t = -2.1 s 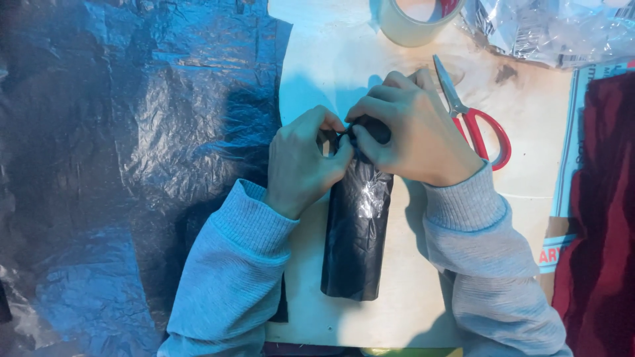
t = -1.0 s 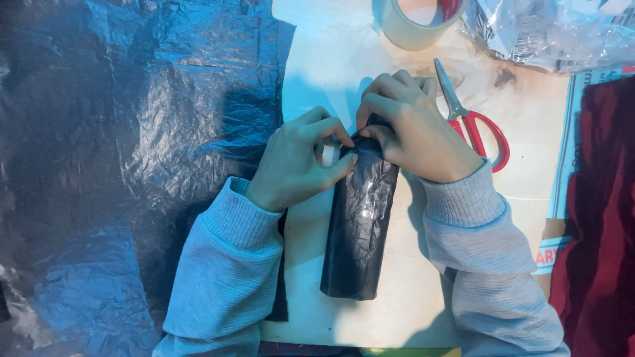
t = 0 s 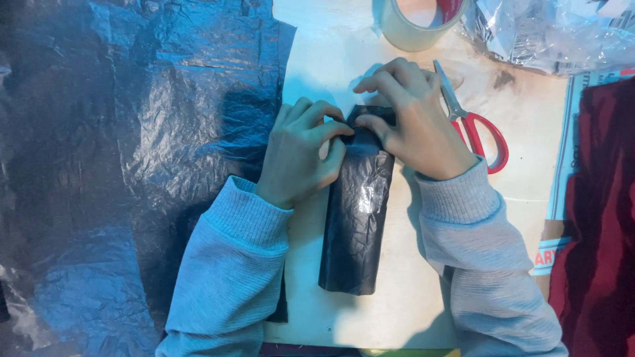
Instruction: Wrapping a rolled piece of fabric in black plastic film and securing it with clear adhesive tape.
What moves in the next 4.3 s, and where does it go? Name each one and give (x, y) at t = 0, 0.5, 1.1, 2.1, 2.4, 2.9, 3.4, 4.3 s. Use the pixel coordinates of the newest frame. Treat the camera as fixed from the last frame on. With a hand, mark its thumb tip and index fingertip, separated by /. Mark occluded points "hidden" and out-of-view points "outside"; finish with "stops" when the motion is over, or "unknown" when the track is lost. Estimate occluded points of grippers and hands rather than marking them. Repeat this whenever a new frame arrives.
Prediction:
left hand: (340, 138)/(351, 135) (343, 145)/(356, 131) (358, 142)/(355, 127) (357, 136)/(356, 127) (358, 138)/(357, 127) (357, 136)/(357, 126) (357, 137)/(359, 126) (357, 142)/(365, 128)
right hand: (360, 118)/(359, 91) (390, 127)/(402, 131) (397, 137)/(374, 137) (392, 138)/(379, 139) (399, 137)/(386, 139) (380, 140)/(374, 135) (374, 131)/(379, 122) (373, 130)/(383, 114)

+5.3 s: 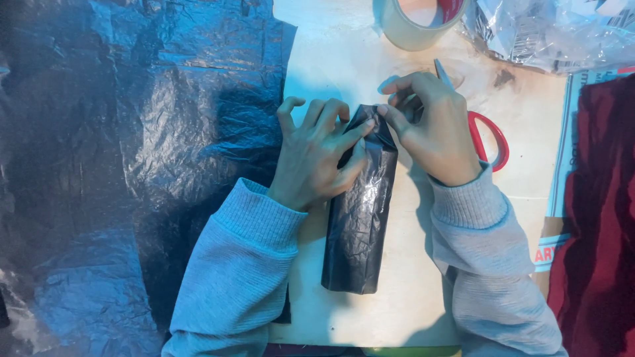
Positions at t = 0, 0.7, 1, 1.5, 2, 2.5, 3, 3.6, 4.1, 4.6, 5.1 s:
left hand: (359, 143)/(371, 129) (361, 144)/(373, 127) (349, 120)/(360, 94) (354, 125)/(355, 91) (363, 126)/(352, 77) (353, 119)/(353, 78) (361, 122)/(350, 79) (364, 125)/(350, 76) (361, 120)/(342, 76) (362, 126)/(346, 74) (366, 136)/(364, 95)
right hand: (385, 109)/(386, 93) (386, 114)/(382, 95) (381, 112)/(386, 90) (380, 114)/(387, 87) (376, 115)/(384, 89) (375, 114)/(383, 87) (374, 115)/(382, 87) (369, 128)/(369, 80) (363, 125)/(374, 74) (366, 121)/(382, 73) (369, 113)/(390, 69)

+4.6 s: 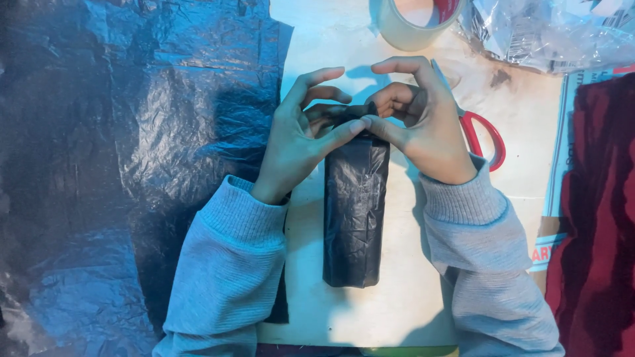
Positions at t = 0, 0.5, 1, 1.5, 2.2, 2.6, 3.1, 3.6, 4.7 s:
black plastic-wrapped package: (356, 200) (356, 196) (357, 191) (355, 191) (354, 195) (357, 202) (359, 203) (364, 193) (372, 192)
left hand: (358, 125)/(342, 73) (362, 134)/(361, 93) (365, 136)/(368, 125) (357, 137)/(362, 129) (360, 136)/(359, 115) (360, 140)/(359, 131) (372, 157)/(362, 140) (378, 150)/(368, 130) (363, 127)/(366, 112)
right hand: (362, 120)/(378, 72) (365, 112)/(386, 68) (372, 102)/(390, 63) (368, 105)/(383, 64) (371, 127)/(373, 80) (381, 139)/(380, 99) (384, 138)/(406, 108) (385, 132)/(407, 130) (392, 134)/(399, 113)

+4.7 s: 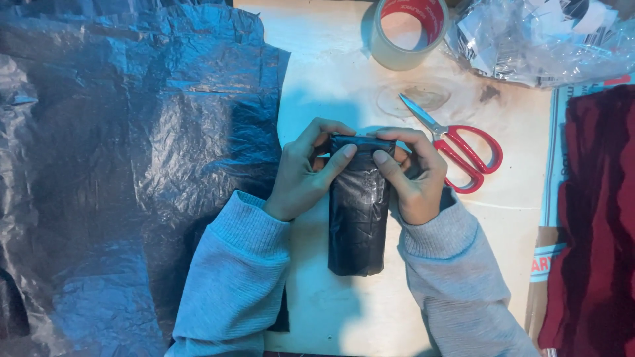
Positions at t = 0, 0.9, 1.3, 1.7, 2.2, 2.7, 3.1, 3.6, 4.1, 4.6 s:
left hand: (348, 145)/(351, 131) (357, 152)/(352, 127) (354, 160)/(344, 136) (355, 158)/(346, 136) (352, 156)/(344, 133) (352, 158)/(344, 135) (355, 154)/(346, 131) (331, 138)/(343, 134) (331, 138)/(340, 131) (351, 153)/(346, 134)
right hand: (379, 150)/(385, 131) (375, 160)/(390, 124) (398, 137)/(394, 134) (393, 143)/(398, 140) (396, 144)/(396, 136) (397, 142)/(397, 139) (381, 147)/(399, 125) (383, 153)/(400, 128) (383, 153)/(400, 128) (387, 147)/(386, 131)

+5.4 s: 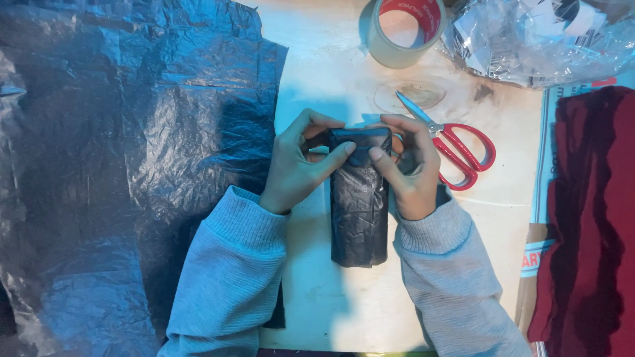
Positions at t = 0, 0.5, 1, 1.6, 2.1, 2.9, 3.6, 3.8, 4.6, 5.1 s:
black plastic-wrapped package: (359, 196) (360, 193) (371, 196) (356, 166) (345, 138) (344, 129) (344, 132) (366, 138) (383, 178) (346, 167)
red-handled scissors: (443, 135) (443, 135) (443, 135) (443, 135) (443, 135) (443, 135) (443, 135) (464, 136) (456, 140) (449, 142)
left hand: (352, 149)/(343, 125) (346, 142)/(340, 107) (354, 150)/(385, 148) (323, 132)/(339, 110) (290, 107)/(308, 94) (295, 126)/(315, 111) (282, 130)/(310, 109) (297, 130)/(310, 112) (336, 147)/(293, 78) (339, 144)/(329, 95)
right hand: (377, 146)/(390, 114) (370, 155)/(401, 105) (387, 147)/(403, 107) (371, 205)/(408, 171) (383, 192)/(423, 111) (412, 142)/(433, 114) (417, 140)/(428, 112) (491, 128)/(448, 102) (371, 150)/(358, 146) (355, 150)/(364, 115)

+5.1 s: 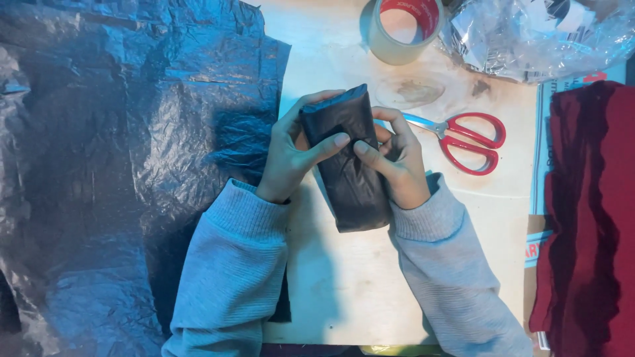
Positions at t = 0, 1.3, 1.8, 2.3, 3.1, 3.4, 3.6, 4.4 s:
black plastic-wrapped package: (349, 160) (351, 177) (357, 173) (370, 159) (351, 168) (358, 177) (356, 182) (350, 192)
left hand: (343, 136)/(333, 88) (361, 141)/(343, 103) (347, 129)/(337, 96) (351, 132)/(349, 105) (352, 125)/(359, 118) (360, 135)/(352, 113) (354, 133)/(338, 113) (349, 138)/(355, 118)
right hand: (358, 143)/(366, 108) (371, 137)/(378, 104) (380, 128)/(382, 110) (415, 128)/(389, 100) (405, 127)/(417, 92) (381, 129)/(393, 92) (377, 133)/(389, 96) (389, 134)/(386, 128)

